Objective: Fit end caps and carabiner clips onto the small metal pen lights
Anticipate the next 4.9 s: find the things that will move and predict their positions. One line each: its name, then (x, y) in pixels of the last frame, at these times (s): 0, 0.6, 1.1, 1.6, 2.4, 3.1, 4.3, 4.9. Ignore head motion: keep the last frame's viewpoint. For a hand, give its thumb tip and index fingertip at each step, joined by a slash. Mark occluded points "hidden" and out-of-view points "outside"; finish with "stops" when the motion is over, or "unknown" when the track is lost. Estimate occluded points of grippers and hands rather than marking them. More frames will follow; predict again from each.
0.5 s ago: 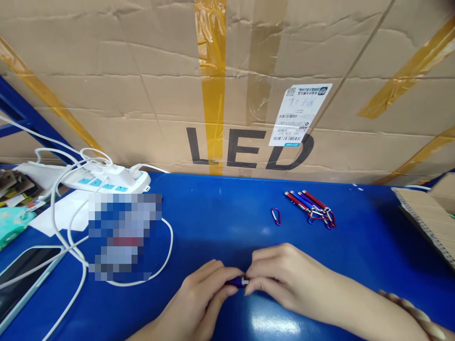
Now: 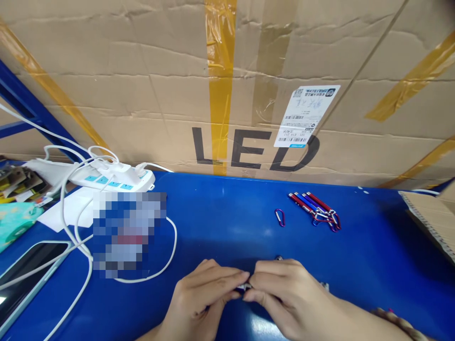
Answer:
blue pen light body: (238, 287) (230, 277) (231, 290) (231, 286) (224, 269) (234, 279) (227, 277) (236, 303)
small silver end cap: (247, 286) (242, 276) (249, 291) (249, 287) (256, 249) (259, 227) stops
small silver end cap: (326, 286) (326, 286) (326, 286) (326, 286) (326, 286) (287, 274) (240, 275) (248, 302)
left hand: (236, 280)/(253, 279) (234, 279)/(253, 282) (239, 291)/(243, 304) (239, 291)/(248, 285) (232, 268)/(238, 260) (237, 281)/(245, 280) (228, 277)/(244, 275) (236, 298)/(239, 323)
right hand: (250, 281)/(248, 304) (253, 281)/(240, 278) (251, 287)/(249, 297) (242, 301)/(252, 288) (286, 256)/(287, 260) (294, 278)/(287, 278) (233, 293)/(241, 277) (245, 298)/(251, 309)

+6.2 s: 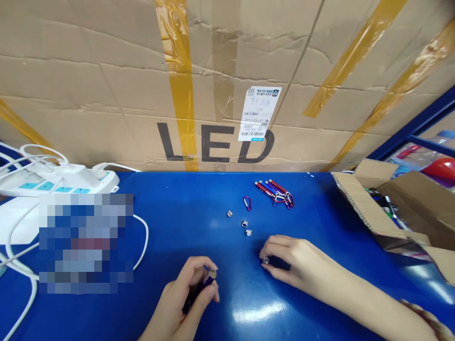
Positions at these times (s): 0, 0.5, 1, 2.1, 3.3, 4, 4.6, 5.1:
blue pen light body: (206, 278) (205, 278) (201, 265) (202, 265) (206, 268) (206, 264) (207, 269) (200, 258)
small silver end cap: (265, 260) (235, 250) (207, 242) (212, 263) (215, 265) (217, 262) (212, 267) (223, 248)
left hand: (212, 278)/(216, 271) (208, 283)/(214, 270) (203, 265)/(211, 272) (193, 271)/(209, 254) (200, 267)/(205, 279) (203, 269)/(215, 258) (200, 271)/(213, 273) (201, 259)/(210, 251)
right hand: (265, 262)/(260, 266) (235, 250)/(233, 256) (201, 246)/(203, 247) (199, 280)/(216, 272) (203, 272)/(215, 267) (209, 268)/(217, 271) (204, 267)/(221, 289) (224, 245)/(233, 267)

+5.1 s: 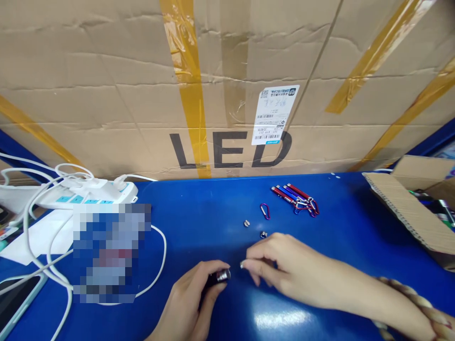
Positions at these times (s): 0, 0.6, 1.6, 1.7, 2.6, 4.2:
blue pen light body: (219, 277) (217, 279) (233, 298) (234, 302) (230, 288) (233, 304)
small silver end cap: (267, 245) (269, 246) (242, 297) (242, 301) (237, 285) (241, 306)
small silver end cap: (242, 265) (247, 241) stops
left hand: (220, 278)/(229, 269) (219, 282)/(229, 268) (227, 302)/(242, 297) (228, 304)/(245, 298) (224, 292)/(239, 276) (228, 303)/(246, 289)
right hand: (243, 263)/(256, 287) (275, 246)/(268, 243) (238, 295)/(243, 294) (237, 298)/(244, 302) (232, 295)/(246, 295) (235, 321)/outside

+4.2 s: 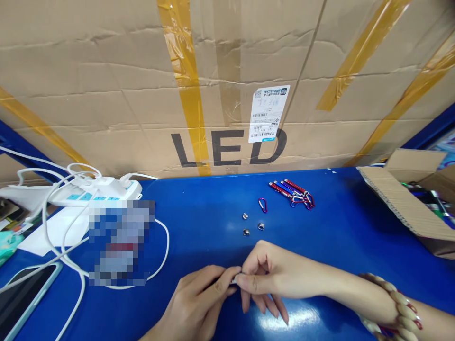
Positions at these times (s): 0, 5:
blue pen light body: (231, 282) (211, 260)
small silver end cap: (237, 279) (289, 241)
left hand: (226, 282)/(243, 269) (225, 259)/(219, 253)
right hand: (231, 290)/(246, 314) (311, 219)/(299, 216)

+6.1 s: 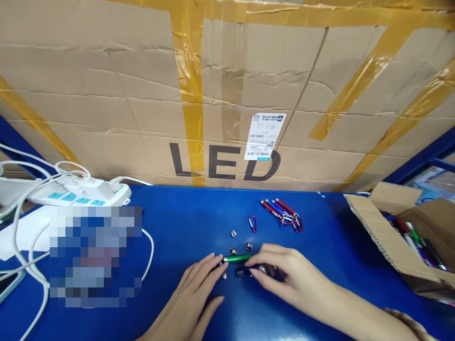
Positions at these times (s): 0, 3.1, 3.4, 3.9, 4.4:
green pen light body: (237, 259) (238, 258) (238, 258) (239, 259) (214, 273)
green carabiner clip: hidden (374, 207) (274, 259) hidden hidden
left hand: (215, 293)/(231, 266) (184, 242)/(198, 227) (182, 250)/(202, 244) (218, 262)/(227, 257) (215, 280)/(218, 286)
right hand: (254, 273)/(245, 273) (364, 218)/(363, 214) (276, 248)/(270, 243) (242, 264)/(236, 259) (218, 306)/(213, 269)

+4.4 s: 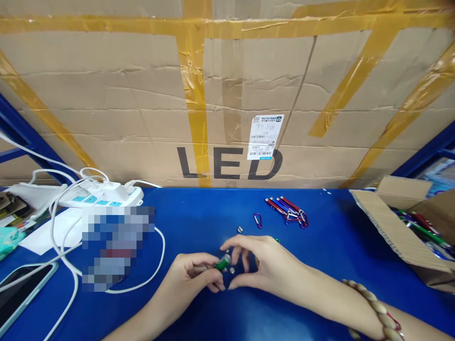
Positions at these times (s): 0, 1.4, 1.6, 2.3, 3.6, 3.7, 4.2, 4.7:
green pen light body: (222, 264) (217, 274) (215, 274) (210, 269) (213, 267) (213, 268) (214, 268) (214, 275)
silver button battery: (232, 270) (232, 270) (232, 270) (232, 270) (232, 270) (232, 270) (227, 250) (223, 272)
left hand: (223, 268)/(226, 274) (219, 274)/(223, 270) (217, 273)/(223, 269) (212, 265)/(216, 261) (215, 268)/(219, 264) (215, 269)/(218, 264) (215, 267)/(219, 263) (217, 274)/(222, 270)
right hand: (227, 291)/(221, 259) (222, 278)/(220, 274) (222, 274)/(218, 267) (232, 267)/(227, 266) (228, 257)/(220, 245) (230, 250)/(222, 245) (227, 248)/(220, 249) (219, 264)/(220, 267)

